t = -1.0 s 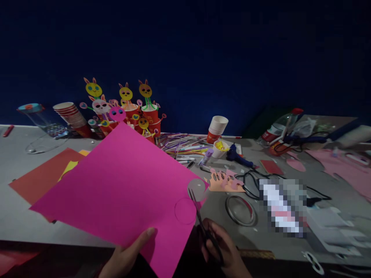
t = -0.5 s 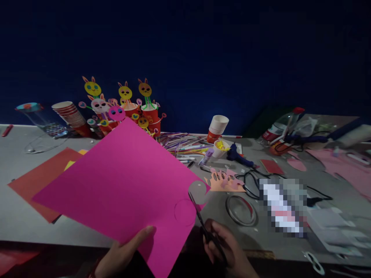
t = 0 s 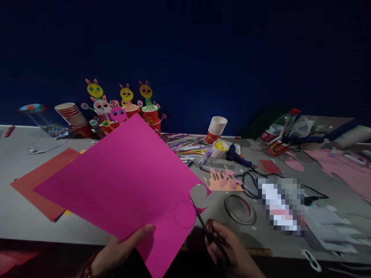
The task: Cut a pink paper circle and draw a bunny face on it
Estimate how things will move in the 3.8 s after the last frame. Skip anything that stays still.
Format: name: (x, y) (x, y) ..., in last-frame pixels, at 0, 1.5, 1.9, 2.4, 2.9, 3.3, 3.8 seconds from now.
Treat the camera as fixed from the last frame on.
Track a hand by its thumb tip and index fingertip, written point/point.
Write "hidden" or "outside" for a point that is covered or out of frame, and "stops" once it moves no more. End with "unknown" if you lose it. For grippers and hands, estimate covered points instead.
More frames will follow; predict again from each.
bright pink paper sheet: (131, 188) (139, 184) (145, 185) (148, 185) (153, 184) (154, 183) (158, 184)
left hand: (149, 224)/(148, 216) (151, 222)/(149, 223) (151, 218)/(149, 220) (152, 217)/(150, 217) (150, 215)/(153, 209) (150, 215)/(153, 209) (150, 214)/(152, 206)
right hand: (210, 242)/(211, 240) (212, 240)/(216, 242) (207, 243)/(215, 242) (210, 244)/(217, 243) (210, 247)/(220, 243) (209, 247)/(221, 243) (208, 251)/(217, 244)

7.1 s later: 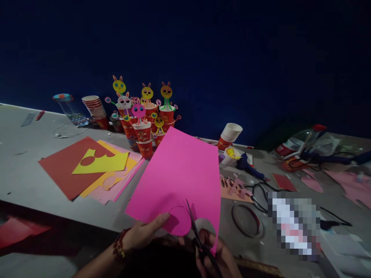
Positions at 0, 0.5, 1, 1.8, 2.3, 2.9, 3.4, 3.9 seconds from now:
bright pink paper sheet: (179, 181) (180, 181) (181, 183) (182, 182) (183, 182) (187, 187) (182, 190) (185, 191)
black scissors: (197, 237) (198, 238) (200, 241) (200, 243) (201, 244) (200, 246) (197, 244) (197, 249)
right hand: (206, 262)/(198, 252) (199, 255)/(200, 251) (196, 256)/(203, 247) (199, 259)/(202, 250) (199, 261)/(202, 257) (199, 263)/(200, 254) (195, 265)/(197, 258) (198, 263)/(196, 265)

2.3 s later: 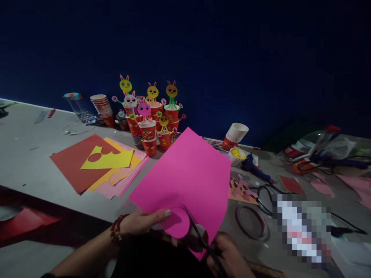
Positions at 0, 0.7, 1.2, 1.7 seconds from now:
bright pink paper sheet: (187, 181) (191, 185) (186, 188) (190, 189)
left hand: (173, 209)/(178, 236) (175, 211)/(177, 237) (175, 216)/(174, 241) (174, 217)/(173, 251)
right hand: (201, 259)/(205, 255) (202, 260)/(202, 252) (197, 262)/(199, 256) (200, 260)/(199, 262)

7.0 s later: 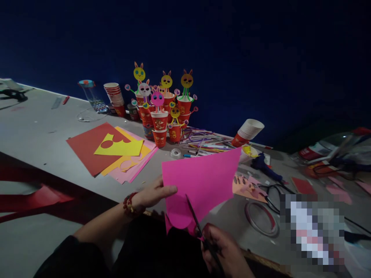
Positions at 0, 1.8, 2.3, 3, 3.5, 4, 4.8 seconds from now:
bright pink paper sheet: (198, 185) (219, 189) (214, 177) (231, 176) (235, 176) (220, 171) (216, 168)
black scissors: (201, 232) hidden hidden (205, 211) (204, 209) (203, 207) (204, 201)
left hand: (176, 194)/(185, 179) (191, 201)/(192, 199) (191, 191)/(193, 191) (190, 176)/(191, 185) (192, 174)/(192, 184) (191, 172)/(190, 183) (194, 174)/(197, 173)

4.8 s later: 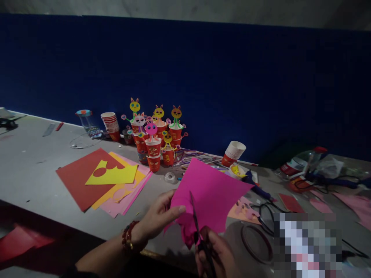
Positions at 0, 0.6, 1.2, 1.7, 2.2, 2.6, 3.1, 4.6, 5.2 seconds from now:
bright pink paper sheet: (206, 197) (215, 196) (215, 197) (215, 196) (214, 196) (214, 198) stops
black scissors: (198, 232) (201, 228) (201, 226) (204, 226) (206, 226) (206, 226) (208, 226) (207, 210) (209, 211)
left hand: (187, 206)/(189, 202) (190, 206)/(188, 212) (190, 207)/(187, 213) (192, 204)/(184, 214) (193, 204)/(184, 211) (192, 205)/(187, 209) (194, 206)/(186, 211) (191, 191)/(193, 195) (193, 192)/(192, 198)
right hand: (198, 246)/(195, 250) (201, 244)/(195, 240) (204, 248)/(194, 239) (207, 247)/(198, 239) (210, 247)/(201, 243) (199, 241)/(201, 236) (206, 241)/(203, 240) (206, 217)/(203, 220) (209, 222)/(207, 226)

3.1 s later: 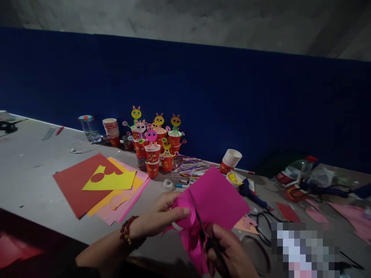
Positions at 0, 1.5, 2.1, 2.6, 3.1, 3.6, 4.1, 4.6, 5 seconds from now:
bright pink paper sheet: (212, 205) (210, 205) (211, 205) (208, 206) (206, 205) (203, 208) (202, 209) stops
black scissors: (205, 232) (204, 216) (205, 217) (204, 217) (205, 214) (206, 212) (206, 211) (207, 208) (209, 208)
left hand: (191, 211)/(184, 216) (189, 196)/(190, 201) (190, 197)/(189, 203) (189, 196)/(188, 199) (189, 192)/(192, 194) (190, 190)/(190, 195) (190, 188)/(191, 193) (191, 187)/(192, 193) (193, 187)/(192, 195)
right hand: (203, 246)/(200, 247) (203, 222)/(200, 227) (205, 227)/(204, 232) (206, 227)/(202, 234) (206, 223)/(203, 229) (205, 221)/(206, 227) (206, 218)/(208, 226) (203, 214)/(209, 221) (207, 217)/(214, 223)

